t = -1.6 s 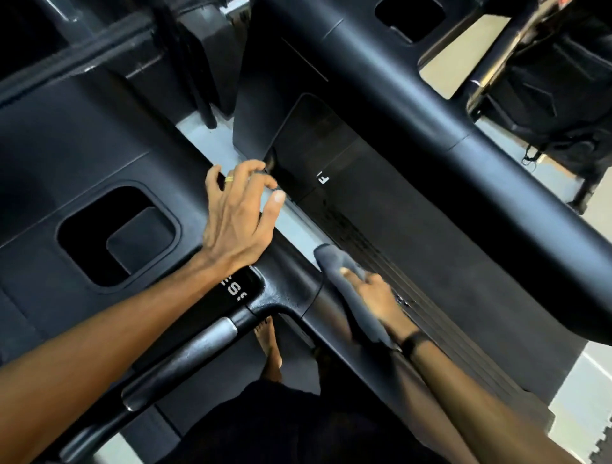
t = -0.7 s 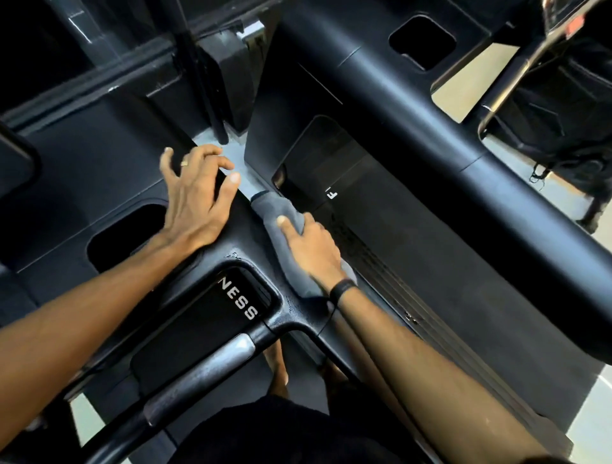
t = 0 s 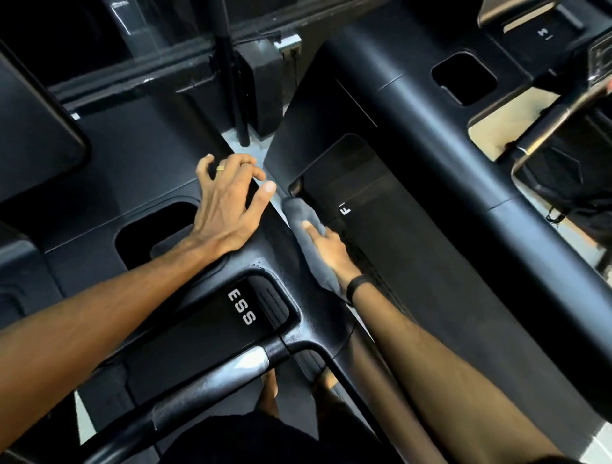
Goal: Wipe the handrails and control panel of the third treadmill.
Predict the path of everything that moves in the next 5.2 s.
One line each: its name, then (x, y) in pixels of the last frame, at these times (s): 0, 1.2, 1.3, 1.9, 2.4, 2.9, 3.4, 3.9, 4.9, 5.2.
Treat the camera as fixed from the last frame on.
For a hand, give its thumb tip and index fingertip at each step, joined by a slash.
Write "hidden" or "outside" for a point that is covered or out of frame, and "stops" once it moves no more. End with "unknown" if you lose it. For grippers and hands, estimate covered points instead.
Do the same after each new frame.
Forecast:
grey cleaning cloth: (309, 241) (305, 236) (325, 264) (313, 247) (278, 202) (256, 195) (268, 213) (264, 223) (277, 200) (212, 175)
left hand: (267, 180)/(261, 181) (259, 173)/(256, 177) (256, 173)/(255, 179) (241, 165)/(244, 160) (236, 147)/(233, 145) (221, 156)/(204, 139) (218, 150)/(199, 131) (193, 177)/(176, 157) (192, 204)/(138, 130) (193, 205)/(144, 140)
right hand: (306, 231)/(314, 241) (298, 222)/(305, 236) (316, 244)/(322, 258) (299, 222)/(310, 238) (270, 184)/(279, 197) (237, 169)/(258, 177) (249, 183)/(272, 188) (252, 202)/(280, 205) (270, 173)/(278, 188) (187, 147)/(216, 144)

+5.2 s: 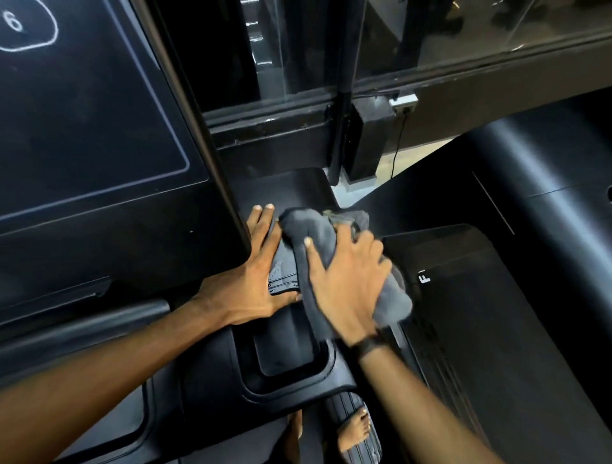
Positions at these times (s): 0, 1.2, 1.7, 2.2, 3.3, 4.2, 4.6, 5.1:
grey cleaning cloth: (330, 263) (318, 190) (315, 214) (344, 257) (320, 193) (334, 226) (382, 285) (371, 279)
left hand: (306, 293)/(277, 216) (304, 291)/(278, 216) (304, 288)/(276, 213) (304, 291)/(274, 214) (305, 297)/(279, 248) (303, 297)/(281, 253) (305, 298)/(282, 254) (300, 297)/(283, 258)
right hand: (316, 234)/(340, 230) (303, 169)/(322, 171) (291, 190)/(317, 183) (328, 234)/(356, 229) (314, 173)/(332, 173) (322, 221)/(342, 206) (365, 251)/(375, 260) (362, 262)/(373, 264)

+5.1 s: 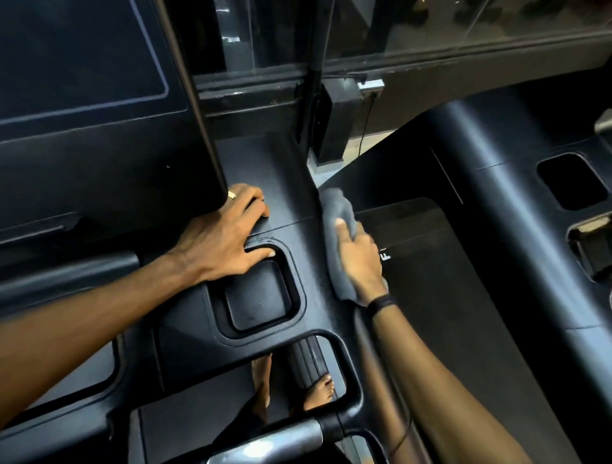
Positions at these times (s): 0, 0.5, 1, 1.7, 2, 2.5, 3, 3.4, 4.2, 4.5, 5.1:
grey cleaning cloth: (339, 241) (350, 278) (361, 334) (338, 293) (301, 163) (283, 168) (279, 171) (273, 195) (301, 324) (336, 306) (338, 276)
left hand: (273, 254)/(257, 216) (283, 257)/(268, 227) (298, 292)/(291, 248) (274, 251)/(257, 238) (270, 250)/(249, 249) (231, 281)/(205, 281) (156, 322)/(117, 337) (92, 332)/(60, 338) (191, 344)/(168, 351) (198, 342)/(179, 348) (197, 335)/(175, 347)
right hand: (332, 224)/(342, 228) (349, 273)/(359, 264) (360, 316)/(371, 293) (320, 266)/(340, 245) (298, 146)/(312, 144) (260, 148)/(276, 135) (186, 201)/(212, 186) (189, 203)/(203, 195) (293, 354)/(303, 308) (322, 286)/(355, 269) (328, 252)/(348, 253)

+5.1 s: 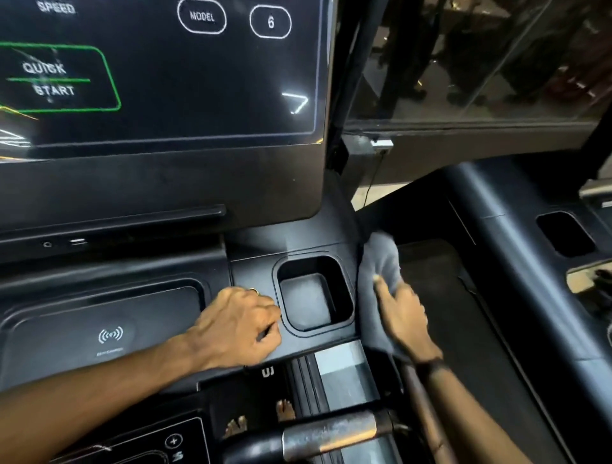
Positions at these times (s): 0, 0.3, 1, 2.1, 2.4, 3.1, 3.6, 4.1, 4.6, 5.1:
grey cleaning cloth: (379, 292) (358, 279) (394, 304) (273, 320) (279, 320) (361, 334) (355, 241) (341, 201) (347, 199) (306, 266)
left hand: (272, 324)/(255, 332) (270, 322)/(254, 329) (269, 325)/(256, 330) (210, 313)/(187, 327) (223, 297)/(206, 310) (253, 314)/(238, 318) (251, 318)/(241, 320) (250, 317)/(241, 319) (251, 313)/(241, 317) (227, 280)/(206, 296)
right hand: (374, 268)/(385, 274) (360, 286)/(373, 256) (395, 295)/(392, 295) (252, 398)/(241, 286) (265, 385)/(252, 293) (345, 368)/(379, 291) (347, 225)/(360, 209) (317, 193)/(341, 181) (261, 208)/(284, 189) (242, 266)/(247, 242)

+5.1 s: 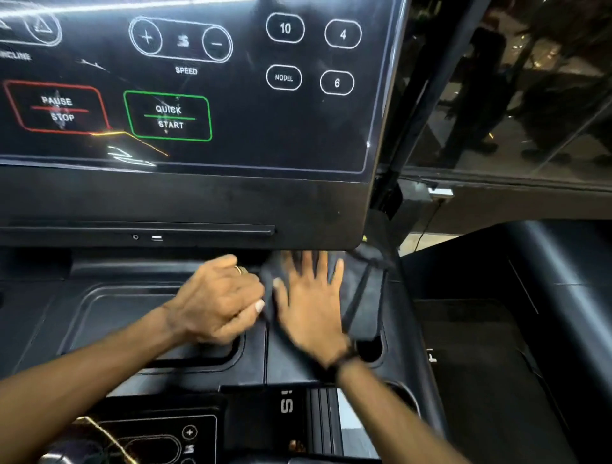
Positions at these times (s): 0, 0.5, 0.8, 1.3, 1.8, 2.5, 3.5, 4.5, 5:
grey cleaning cloth: (339, 297) (314, 334) (334, 348) (340, 348) (359, 319) (340, 350) (392, 454) (371, 462) (332, 454)
left hand: (263, 292)/(243, 303) (287, 293)/(266, 305) (278, 294)/(254, 307) (264, 324)/(238, 340) (253, 291)/(227, 310) (294, 296)/(272, 305) (308, 326)/(281, 332) (213, 433)/(202, 400) outside/(113, 407)
right hand: (279, 284)/(288, 263) (276, 374)/(273, 328) (305, 364)/(317, 314) (291, 338)/(326, 353) (505, 361)/(539, 385) (327, 409)/(314, 333) outside/(371, 440) outside/(347, 461) outside/(308, 441)

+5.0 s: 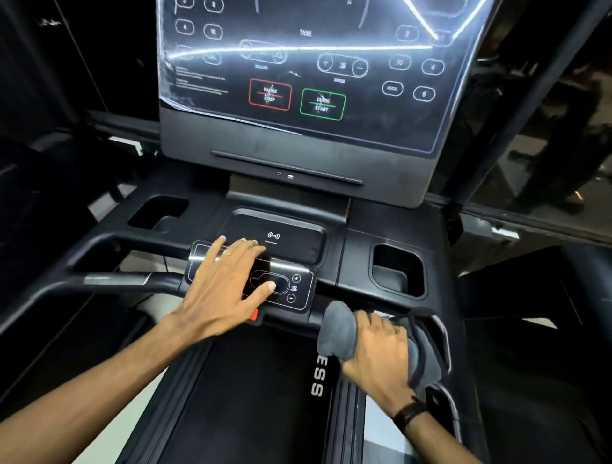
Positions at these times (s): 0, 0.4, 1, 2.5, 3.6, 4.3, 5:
grey cleaning cloth: (373, 342) (346, 339) (342, 336) (396, 376) (346, 334) (409, 365) (417, 272)
left hand: (271, 281)/(259, 252) (283, 285)/(270, 250) (287, 283)/(270, 261) (288, 282)/(272, 263) (295, 286)/(273, 265) (289, 282)/(273, 263) (292, 281)/(279, 262)
right hand: (347, 357)/(357, 331) (299, 370)/(343, 317) (313, 344)/(328, 324) (374, 382)/(390, 352) (320, 350)/(328, 322) (378, 378)/(386, 354) (408, 264)/(443, 250)

